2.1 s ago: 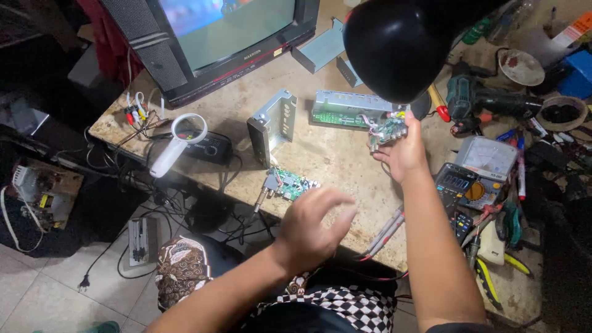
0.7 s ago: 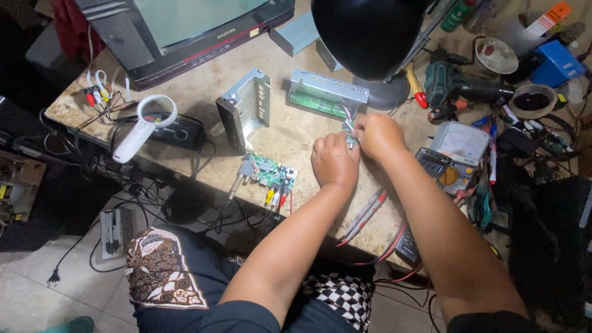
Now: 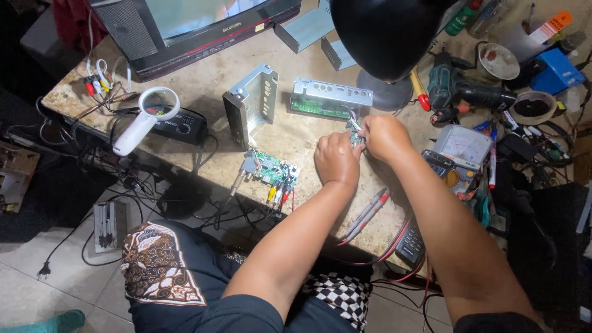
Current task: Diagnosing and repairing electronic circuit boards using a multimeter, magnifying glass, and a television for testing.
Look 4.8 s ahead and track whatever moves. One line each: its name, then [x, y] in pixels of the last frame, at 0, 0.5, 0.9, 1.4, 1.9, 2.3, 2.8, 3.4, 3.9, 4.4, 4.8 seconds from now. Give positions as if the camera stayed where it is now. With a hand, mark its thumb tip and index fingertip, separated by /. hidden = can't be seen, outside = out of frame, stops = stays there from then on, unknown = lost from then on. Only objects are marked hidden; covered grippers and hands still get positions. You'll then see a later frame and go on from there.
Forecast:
loose green circuit board: [356, 138] [356, 137] [357, 135] [358, 137] [359, 137] [359, 134] [360, 139] [362, 143] [363, 145] [364, 149] [360, 149]
left hand: [361, 149]/[350, 137] [362, 149]/[350, 137] [364, 148]/[350, 137] [364, 147]/[350, 135] [365, 147]/[350, 135] [364, 147]/[350, 134] [369, 149]/[351, 137] [372, 151]/[351, 142] [374, 150]/[352, 142] [357, 126]/[350, 121] [342, 120]/[343, 121]
right hand: [366, 134]/[368, 137] [364, 131]/[368, 134] [367, 133]/[368, 134] [367, 133]/[370, 134] [368, 131]/[370, 134] [374, 120]/[374, 121] [368, 120]/[364, 113] [363, 121]/[362, 117] [358, 117]/[359, 112] [355, 120]/[351, 115] [350, 125]/[348, 116]

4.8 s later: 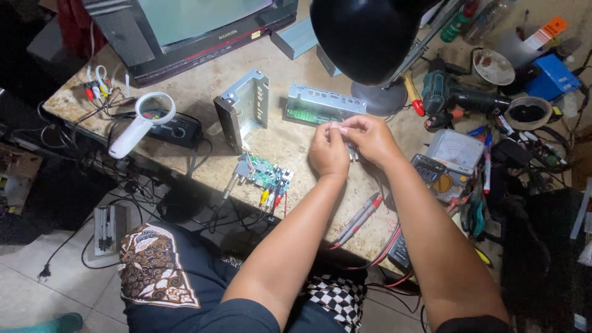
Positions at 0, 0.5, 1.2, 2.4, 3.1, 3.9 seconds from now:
loose green circuit board: [352, 154] [351, 151] [349, 149] [349, 142] [369, 141] [379, 112]
metal chassis with green panel board: [325, 106] [325, 106] [325, 106] [325, 106] [331, 101] [317, 82]
left hand: [335, 125]/[335, 126] [332, 126]/[335, 127] [356, 160]/[342, 137] [353, 159]/[340, 137] [339, 100]/[340, 97] [330, 74]/[335, 67]
right hand: [342, 130]/[340, 121] [348, 128]/[345, 119] [345, 130]/[346, 130] [349, 129]/[349, 129] [354, 161]/[353, 142] [390, 112]/[402, 97]

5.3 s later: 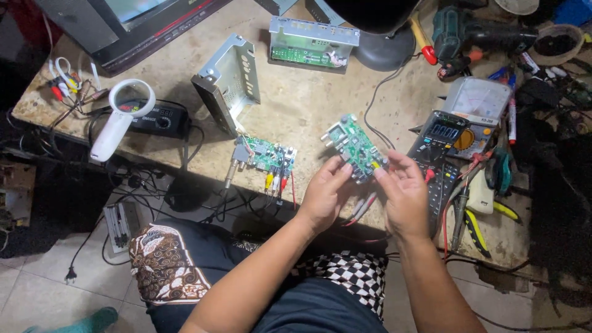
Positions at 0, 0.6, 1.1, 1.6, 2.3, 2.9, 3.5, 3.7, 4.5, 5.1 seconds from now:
loose green circuit board: [354, 148] [357, 155] [344, 148] [352, 156] [362, 149] [366, 151] [346, 126] [352, 120] [357, 116] [357, 116]
white magnifying glass: [122, 117] [122, 117] [122, 117] [122, 117] [122, 117] [96, 110] [419, 123] [440, 108] [390, 137] [400, 135]
left hand: [352, 167]/[358, 152] [335, 161]/[338, 150] [329, 161]/[322, 146] [336, 168]/[333, 156] [348, 160]/[345, 144] [347, 161]/[344, 156] [344, 139]/[351, 132] [345, 132]/[340, 119] [352, 137]/[343, 119] [345, 139]/[328, 124]
right hand: [374, 170]/[388, 151] [390, 160]/[405, 142] [513, 191]/[516, 185] [471, 195]/[479, 177] [183, 242]/[173, 229] [96, 151]/[67, 129] [461, 135]/[448, 112] [477, 117]/[466, 101] [425, 139]/[411, 127] [436, 138]/[421, 124]

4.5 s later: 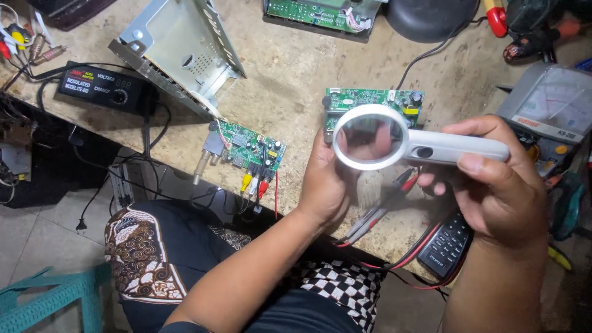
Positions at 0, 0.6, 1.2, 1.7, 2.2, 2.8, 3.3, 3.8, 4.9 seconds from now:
loose green circuit board: [372, 109] [373, 108] [372, 111] [370, 113] [371, 111] [370, 112] [372, 108] [375, 108] [376, 178]
white magnifying glass: [413, 145] [430, 145] [451, 155] [454, 164] [454, 154] [442, 151] [426, 148] [413, 148] [459, 115]
left hand: [359, 140]/[352, 111] [350, 140]/[334, 112] [346, 137]/[338, 109] [344, 137]/[331, 107] [348, 138]/[338, 110] [346, 138]/[338, 111] [354, 143]/[342, 115] [361, 157]/[348, 120] [360, 164]/[359, 166]
right hand: [466, 163]/[448, 137] [484, 165]/[464, 136] [512, 171]/[488, 139] [519, 178]/[491, 146] [517, 172]/[492, 141] [503, 173]/[482, 139] [483, 171]/[464, 136] [466, 175]/[450, 141] [480, 158]/[504, 135]

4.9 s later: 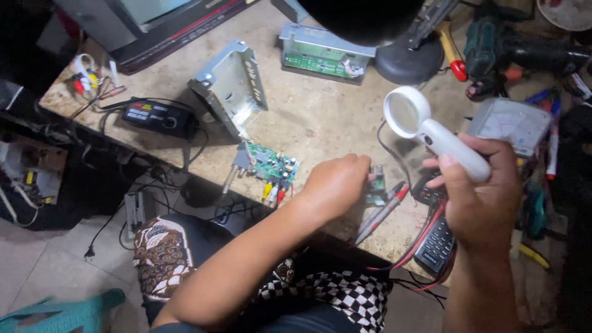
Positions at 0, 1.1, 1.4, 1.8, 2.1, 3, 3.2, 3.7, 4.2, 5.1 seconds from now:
loose green circuit board: [374, 187] [353, 178] [353, 178] [353, 178] [353, 178] [353, 178] [353, 178] [353, 178] [362, 181] [327, 169]
white magnifying glass: [432, 132] [380, 115] [384, 114] stops
empty metal chassis with black front: [229, 90] [238, 83] [241, 84] [242, 79] [245, 80] [234, 69] [238, 69] [221, 73] [211, 76] [211, 76]
left hand: [361, 175]/[359, 177] [225, 114]/[189, 81] [221, 115]/[199, 108] [213, 109]/[192, 109] [208, 106]/[188, 83] [195, 93]/[176, 88] [199, 97]/[175, 70] [202, 97]/[132, 42] [342, 204]/[356, 164] [318, 157]/[333, 156]
right hand: [447, 159]/[461, 142] [376, 137]/[392, 121] [280, 243]/[281, 239] [268, 231]/[279, 217] [281, 225]/[283, 221] [247, 220]/[257, 205] [249, 223]/[257, 209] [258, 252]/[256, 241] [346, 233]/[356, 224] [459, 208]/[507, 186]

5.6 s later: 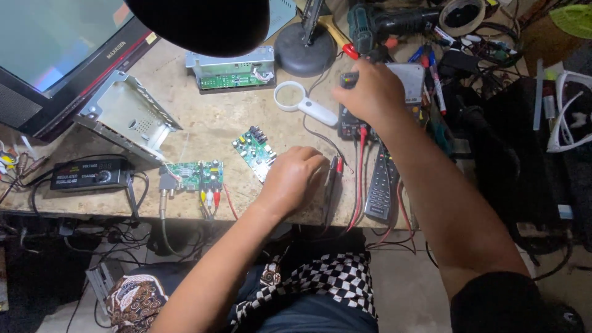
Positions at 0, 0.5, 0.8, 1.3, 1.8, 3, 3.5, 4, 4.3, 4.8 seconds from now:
loose green circuit board: [256, 154] [256, 154] [256, 154] [256, 154] [256, 154] [256, 154] [256, 154] [256, 154] [259, 146] [291, 176]
black digital multimeter: [352, 111] [351, 101] [357, 97] stops
dark test probes with red and black leads: [408, 189] [408, 189] [408, 189] [409, 189] [437, 217] [406, 155] [550, 234] outside [362, 241] [358, 202]
left hand: [322, 166]/[323, 166] [335, 180]/[336, 171] [359, 183]/[350, 188] [382, 268]/[384, 250] [375, 265]/[373, 264] [372, 262]/[368, 258] [367, 260]/[370, 253] [363, 265]/[353, 253] [299, 161]/[268, 145] [272, 197]/[279, 185]
right hand: [336, 88]/[355, 74] [333, 83]/[354, 80] [393, 94]/[403, 88] [411, 211]/[417, 201] [433, 235]/[440, 209] [405, 161]/[413, 151] [546, 246]/[567, 216] outside [345, 248]/[339, 248] [347, 215]/[345, 205]

